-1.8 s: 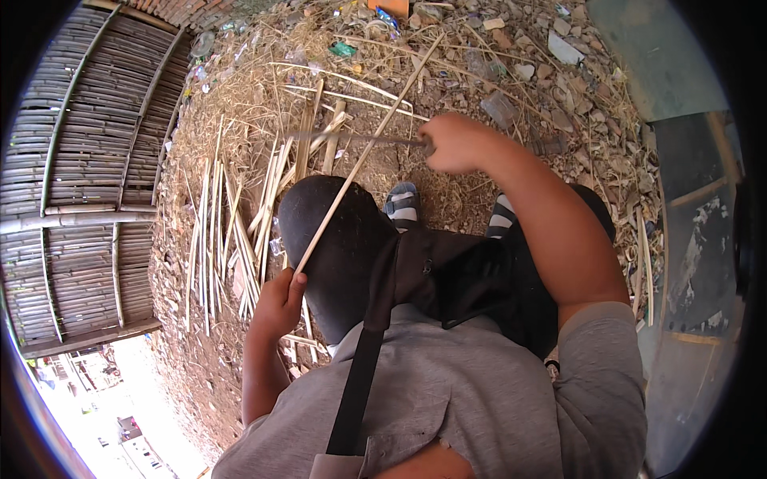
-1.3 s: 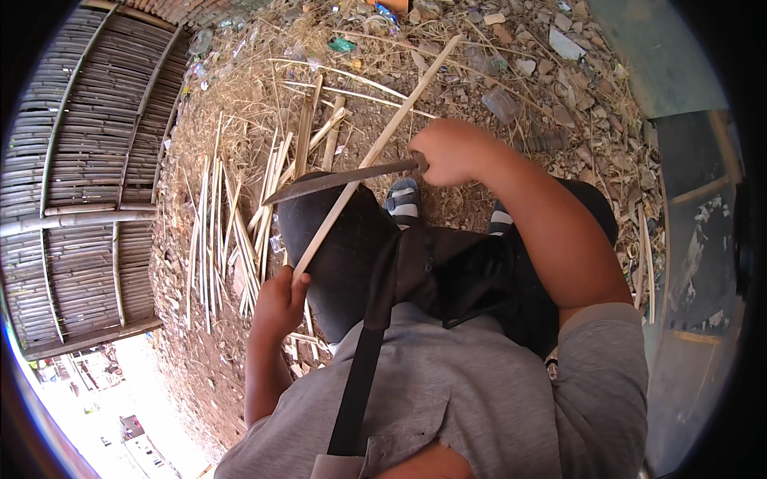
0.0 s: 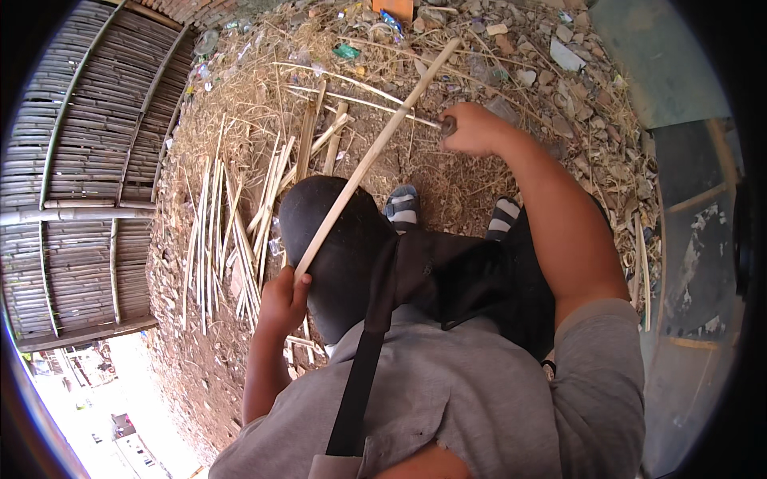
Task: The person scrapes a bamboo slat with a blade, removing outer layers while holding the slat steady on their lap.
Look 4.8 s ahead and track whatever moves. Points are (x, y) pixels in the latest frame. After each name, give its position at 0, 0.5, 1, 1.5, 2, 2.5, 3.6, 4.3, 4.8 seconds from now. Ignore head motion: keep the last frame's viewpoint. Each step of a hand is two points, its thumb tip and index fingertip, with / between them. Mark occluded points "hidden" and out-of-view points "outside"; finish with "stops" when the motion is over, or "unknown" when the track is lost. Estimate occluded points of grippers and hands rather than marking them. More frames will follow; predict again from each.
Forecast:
dark metal machete: (401, 111) (414, 109) (371, 116) (362, 119) (353, 170) (385, 124) (353, 166) (414, 106) (380, 122)
right hand: (450, 147)/(443, 134) (447, 142)/(446, 131) (436, 155)/(435, 141) (433, 158)/(438, 144) (427, 174)/(428, 157) (446, 157)/(450, 147) (430, 167)/(434, 151) (453, 141)/(456, 122) (447, 148)/(443, 128)

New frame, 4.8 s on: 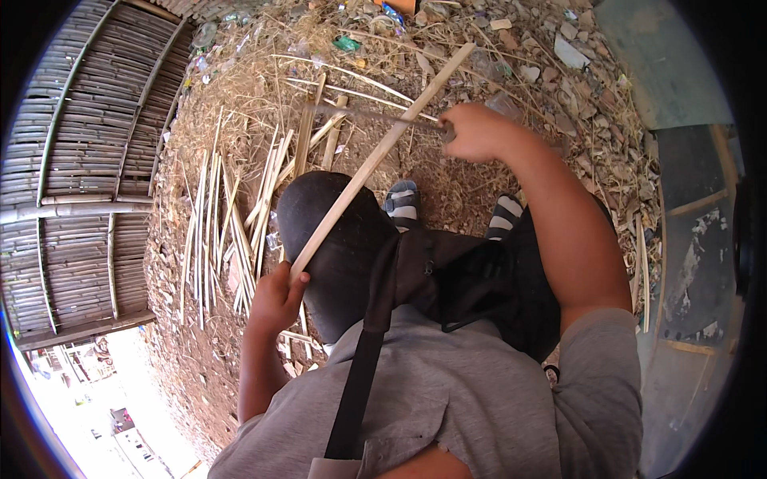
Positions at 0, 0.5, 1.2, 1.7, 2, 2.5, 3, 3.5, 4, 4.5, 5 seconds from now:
long pale bamboo slat: (378, 156) (376, 155) (378, 154) (375, 150) (370, 149) (370, 147) (370, 146) (376, 148) (375, 140) (374, 137) (371, 150)
dark metal machete: (381, 116) (358, 144) (429, 93) (365, 130) (431, 93) (381, 111) (356, 141) (348, 174) (364, 116) (365, 122) (353, 162)
right hand: (450, 143)/(446, 123) (441, 160)/(439, 138) (469, 131)/(469, 124) (435, 160)/(442, 146) (455, 131)/(461, 114) (453, 143)/(449, 127) (437, 157)/(435, 132) (435, 172)/(428, 151) (445, 146)/(448, 127) (448, 136)/(458, 127) (430, 171)/(430, 146)

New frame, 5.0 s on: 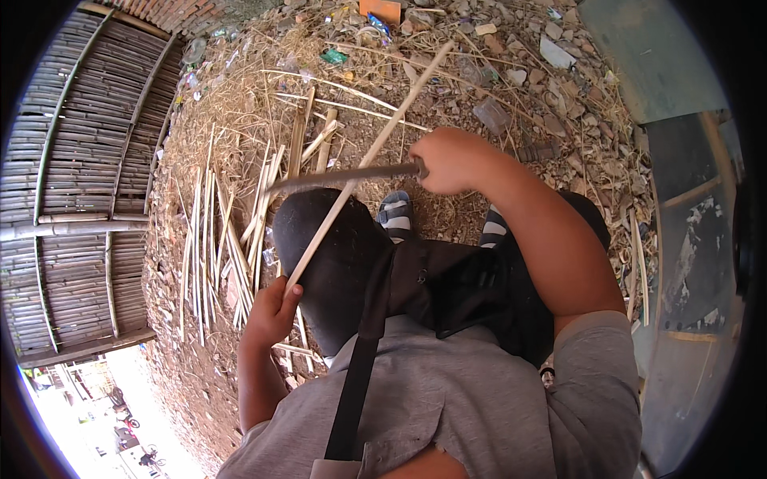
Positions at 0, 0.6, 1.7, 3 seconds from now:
dark metal machete: (348, 176) (391, 97) (342, 196) (341, 186)
right hand: (424, 182)/(424, 157) (450, 147)/(455, 118) (424, 188)/(420, 177) (418, 198)/(418, 173)

